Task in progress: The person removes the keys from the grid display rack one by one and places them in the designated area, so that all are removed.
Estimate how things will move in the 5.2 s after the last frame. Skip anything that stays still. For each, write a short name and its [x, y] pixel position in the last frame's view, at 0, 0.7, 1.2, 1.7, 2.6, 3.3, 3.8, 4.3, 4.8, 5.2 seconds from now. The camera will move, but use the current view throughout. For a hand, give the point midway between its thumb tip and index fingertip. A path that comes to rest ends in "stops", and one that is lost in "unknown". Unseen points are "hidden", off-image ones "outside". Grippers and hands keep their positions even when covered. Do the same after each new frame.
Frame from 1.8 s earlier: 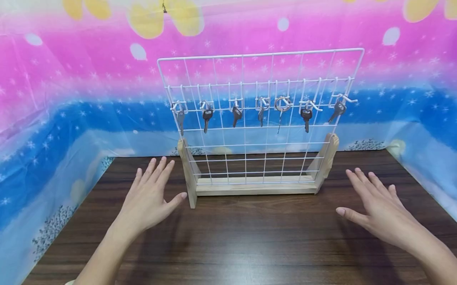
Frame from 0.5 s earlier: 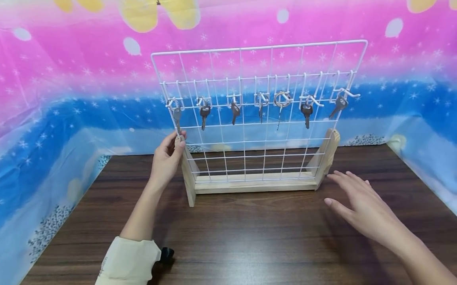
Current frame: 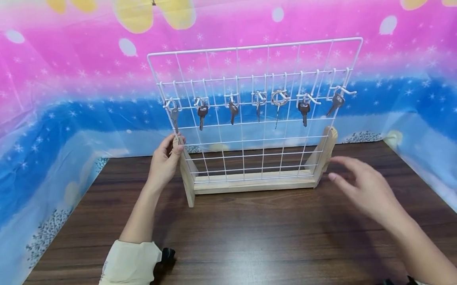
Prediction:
silver key: [336, 103] [336, 103] [333, 104] [346, 105] [384, 165] [390, 217] [371, 220] [358, 216] stops
right hand: [321, 164] [334, 110] [329, 105] [340, 103] [380, 154] [377, 206] [359, 211] [350, 209] stops

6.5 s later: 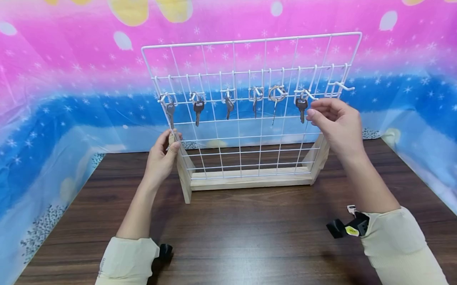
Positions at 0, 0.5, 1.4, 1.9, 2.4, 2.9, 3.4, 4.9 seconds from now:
silver key on ring: [301, 108] [302, 111] [326, 122] [329, 169] [330, 200] [334, 211] [331, 213] [329, 214]
right hand: [300, 111] [298, 110] [324, 119] [324, 162] [323, 193] [326, 203] [322, 206] [319, 177]

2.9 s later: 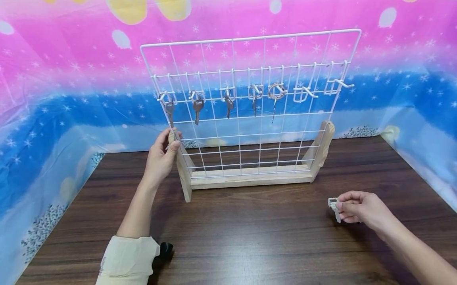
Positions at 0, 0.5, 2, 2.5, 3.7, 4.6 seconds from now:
silver key on large ring: [275, 101] [275, 101] [275, 101] [275, 101] [278, 107] [292, 116]
right hand: [326, 200] [322, 204] [319, 175] [291, 140] [270, 109] [284, 117]

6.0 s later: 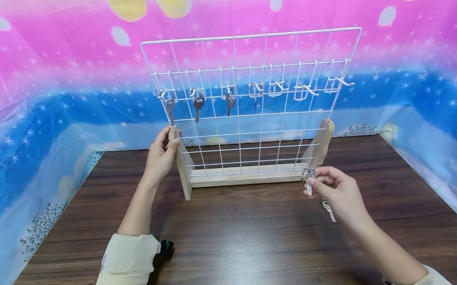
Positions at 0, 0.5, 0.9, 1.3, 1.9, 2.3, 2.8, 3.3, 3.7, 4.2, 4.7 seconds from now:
silver key on large ring: [308, 180] [311, 194] [308, 208] [307, 211] [306, 209] stops
right hand: [300, 176] [302, 191] [300, 204] [299, 208] [298, 205] [299, 205] [299, 205] [302, 192] [289, 171] [266, 125] [249, 105]

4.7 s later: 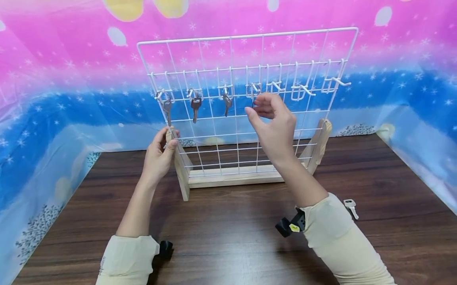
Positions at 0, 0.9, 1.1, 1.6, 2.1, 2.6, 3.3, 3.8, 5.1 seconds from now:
silver key on ring: [253, 101] [254, 108] [258, 111] [264, 132] [267, 182] [279, 194] [286, 205] [284, 209] [278, 208]
right hand: [246, 105] [253, 108] [258, 110] [264, 128] [264, 169] [275, 185] [281, 197] [279, 201] [275, 202]

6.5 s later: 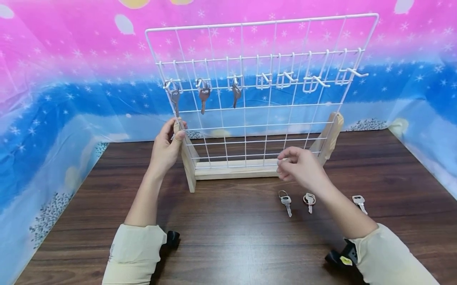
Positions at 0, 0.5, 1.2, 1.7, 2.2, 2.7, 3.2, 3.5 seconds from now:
silver key on ring: [236, 95] [236, 95] [236, 93] [236, 98] [238, 99] [235, 117] [246, 171] [247, 188]
right hand: [271, 161] [251, 128] [233, 98] [237, 100] [241, 99] [238, 117] [244, 166] [245, 179]

